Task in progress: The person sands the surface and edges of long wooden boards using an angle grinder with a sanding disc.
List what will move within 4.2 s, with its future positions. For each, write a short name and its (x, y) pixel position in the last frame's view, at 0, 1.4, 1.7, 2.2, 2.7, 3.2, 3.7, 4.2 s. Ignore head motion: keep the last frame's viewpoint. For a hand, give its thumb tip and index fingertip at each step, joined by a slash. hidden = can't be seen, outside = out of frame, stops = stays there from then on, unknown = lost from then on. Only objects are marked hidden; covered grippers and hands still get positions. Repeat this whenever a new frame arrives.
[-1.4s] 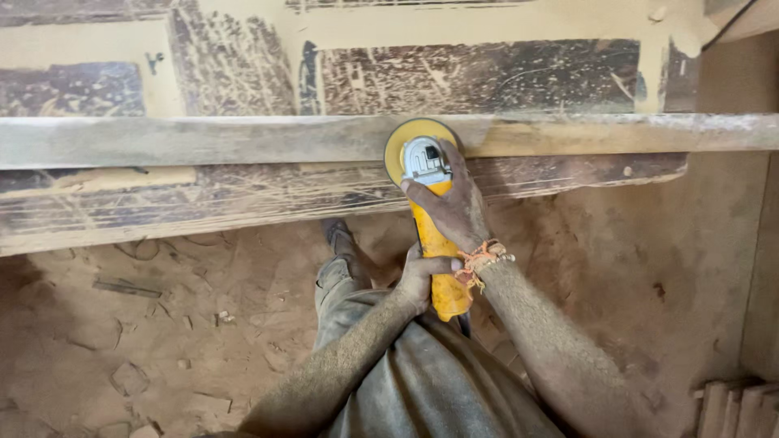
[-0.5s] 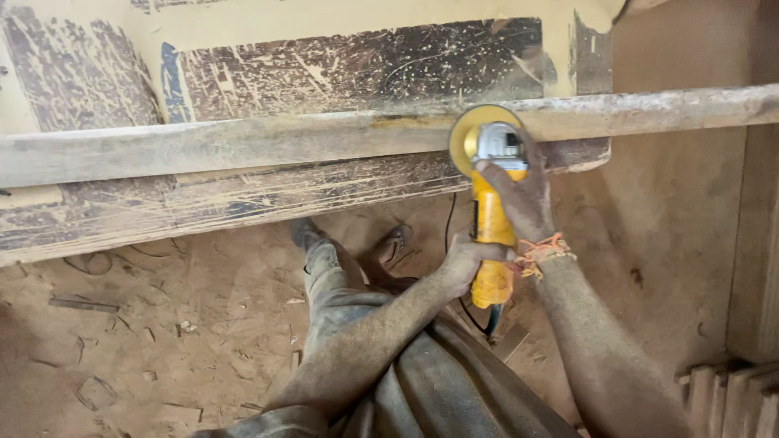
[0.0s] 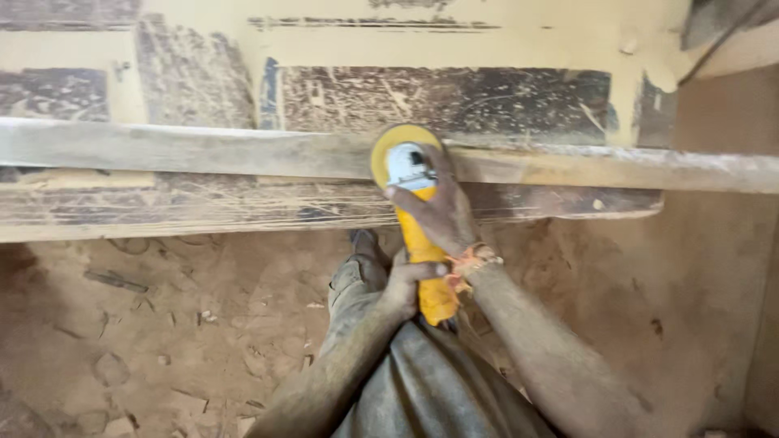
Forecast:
yellow angle grinder: (419, 225) (585, 242) (636, 242) (621, 244) (495, 231) (480, 240) (592, 252) (699, 258)
left hand: (438, 268)/(443, 246) (599, 283)/(600, 264) (645, 288)/(643, 278) (631, 294)/(631, 280) (516, 275)/(507, 250) (500, 279)/(498, 248) (609, 295)/(606, 273) (707, 298)/(701, 283)
right hand: (391, 192)/(423, 146) (582, 204)/(604, 167) (640, 203)/(666, 172) (624, 206)/(659, 176) (471, 199)/(490, 158) (459, 216)/(476, 169) (588, 224)/(621, 183) (714, 222)/(728, 194)

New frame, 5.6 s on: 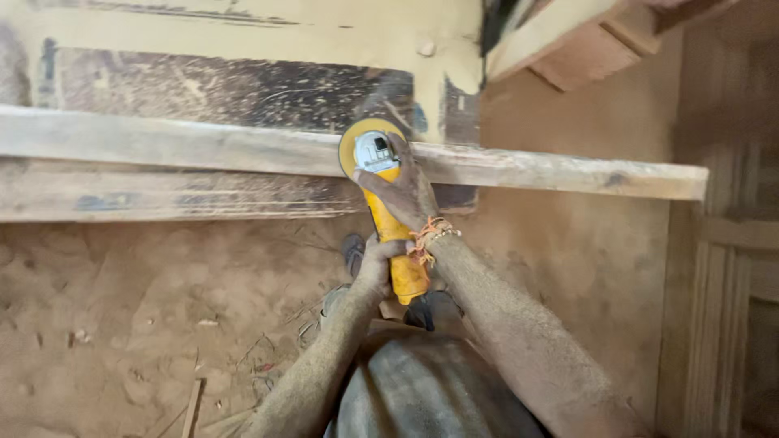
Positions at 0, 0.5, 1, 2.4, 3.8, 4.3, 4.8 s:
yellow angle grinder: (387, 213) (461, 217) (517, 224) (657, 261) (504, 247) (570, 255) (637, 266)
left hand: (407, 246)/(412, 230) (475, 252)/(478, 241) (520, 255)/(524, 248) (661, 302)/(657, 287) (523, 283)/(522, 260) (581, 294)/(580, 277) (643, 312)/(638, 294)
right hand: (360, 178)/(393, 139) (446, 174)/(472, 144) (509, 181)/(531, 152) (674, 220)/(697, 205) (483, 210)/(509, 164) (561, 219)/(592, 182) (643, 229)/(670, 201)

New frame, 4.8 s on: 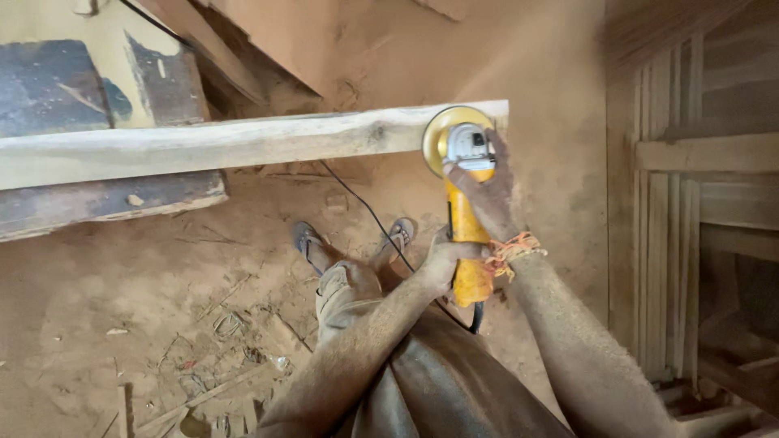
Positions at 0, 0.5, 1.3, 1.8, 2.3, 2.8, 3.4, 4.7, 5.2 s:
yellow angle grinder: (466, 207) (439, 215) (439, 209) (450, 212) (478, 208) (400, 205) (316, 206) (394, 210) (439, 211)
left hand: (484, 253)/(485, 234) (449, 263)/(454, 246) (452, 256)/(452, 235) (464, 264)/(469, 248) (491, 256)/(492, 233) (426, 249)/(426, 224) (351, 245)/(349, 224) (415, 255)/(419, 242) (453, 259)/(455, 235)
right hand: (449, 166)/(485, 127) (433, 181)/(466, 150) (431, 170)/(467, 139) (439, 180)/(479, 146) (474, 164)/(500, 126) (377, 165)/(386, 127) (279, 168)/(278, 128) (374, 165)/(388, 128) (428, 163)/(446, 132)

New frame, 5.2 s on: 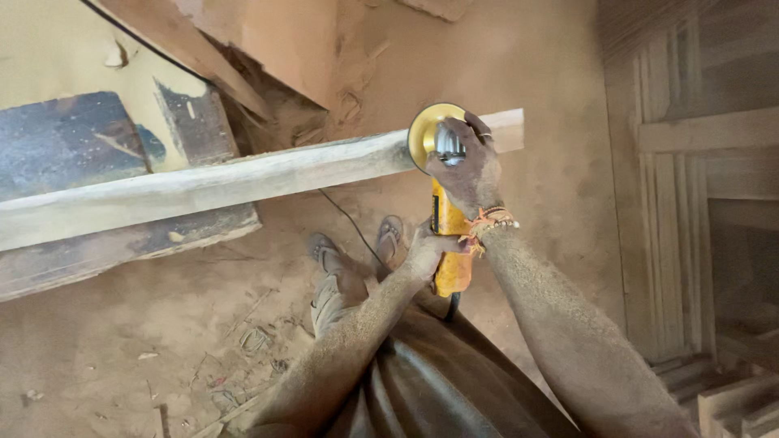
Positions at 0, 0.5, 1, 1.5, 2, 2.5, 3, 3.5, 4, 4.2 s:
yellow angle grinder: (448, 201) (478, 191) (337, 218) (94, 259) outside outside outside outside (40, 296) (106, 267)
long wooden board: (237, 181) (237, 181) (237, 181) (237, 181) (237, 181) (58, 177) (48, 155) (70, 175) (221, 181) (221, 181)
left hand: (466, 246)/(465, 223) (496, 238)/(497, 213) (375, 254)/(376, 233) (143, 274)/(144, 248) outside/(3, 321) (5, 407)/(22, 370) outside/(11, 362) (35, 397)/(53, 360) (114, 330)/(123, 293) (168, 300)/(176, 265)
right hand: (433, 154)/(448, 122) (472, 144)/(488, 115) (298, 182)/(294, 142) (22, 253)/outside (11, 250)/outside (141, 198)/(115, 142) (95, 158)/(127, 120) (110, 196)/(110, 146) outside (24, 259)/(14, 192)

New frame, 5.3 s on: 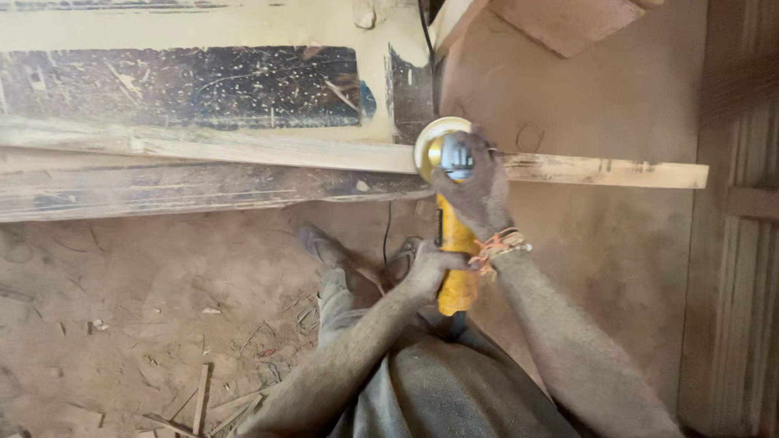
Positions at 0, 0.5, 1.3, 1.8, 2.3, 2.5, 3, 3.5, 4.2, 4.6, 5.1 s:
yellow angle grinder: (454, 217) (422, 223) (411, 231) (461, 238) (505, 250) (525, 255) (576, 265) (594, 269) (595, 270) (582, 253) (516, 232)
left hand: (476, 262)/(478, 252) (437, 270)/(442, 259) (425, 277)/(433, 266) (470, 286)/(479, 273) (510, 301)/(515, 293) (527, 306)/(532, 298) (576, 312)/(579, 290) (593, 315)/(594, 295) (596, 323)/(597, 300) (588, 303)/(590, 283) (529, 276)/(534, 265)
right hand: (438, 173)/(459, 137) (401, 181)/(426, 144) (388, 189)/(434, 160) (443, 194)/(487, 167) (497, 208)/(539, 184) (522, 210)/(557, 190) (585, 218)/(614, 207) (614, 222)/(635, 212) (615, 230)/(639, 220) (588, 205)/(624, 181) (510, 182)/(539, 152)

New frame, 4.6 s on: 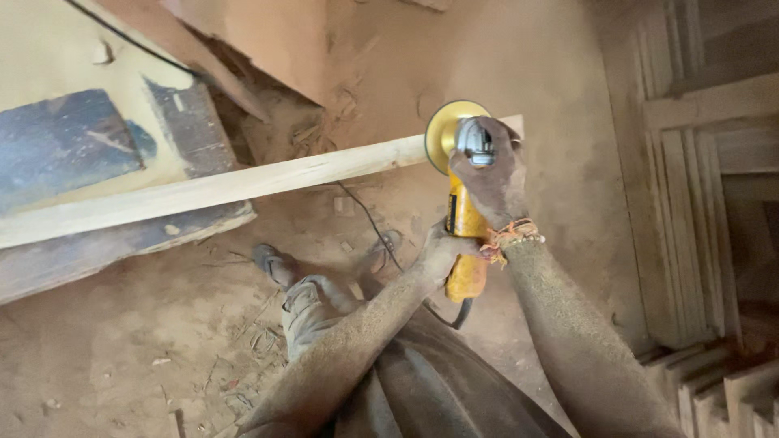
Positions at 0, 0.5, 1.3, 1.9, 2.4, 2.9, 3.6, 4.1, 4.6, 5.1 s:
yellow angle grinder: (466, 202) (399, 200) (203, 228) (244, 206) (77, 237) outside outside (23, 259) (120, 245) (221, 222)
left hand: (484, 249)/(484, 228) (424, 240)/(431, 226) (242, 245)/(252, 228) (282, 228)/(294, 214) (130, 256)/(147, 235) outside/(16, 262) (2, 293)/(30, 274) (73, 282)/(97, 264) (154, 277)/(169, 259) (246, 258)/(263, 250)
right hand: (457, 154)/(483, 120) (373, 154)/(389, 116) (139, 206)/(131, 158) (181, 169)/(182, 130) (1, 211)/outside outside outside outside (67, 207)/(69, 165) (186, 175)/(193, 138)

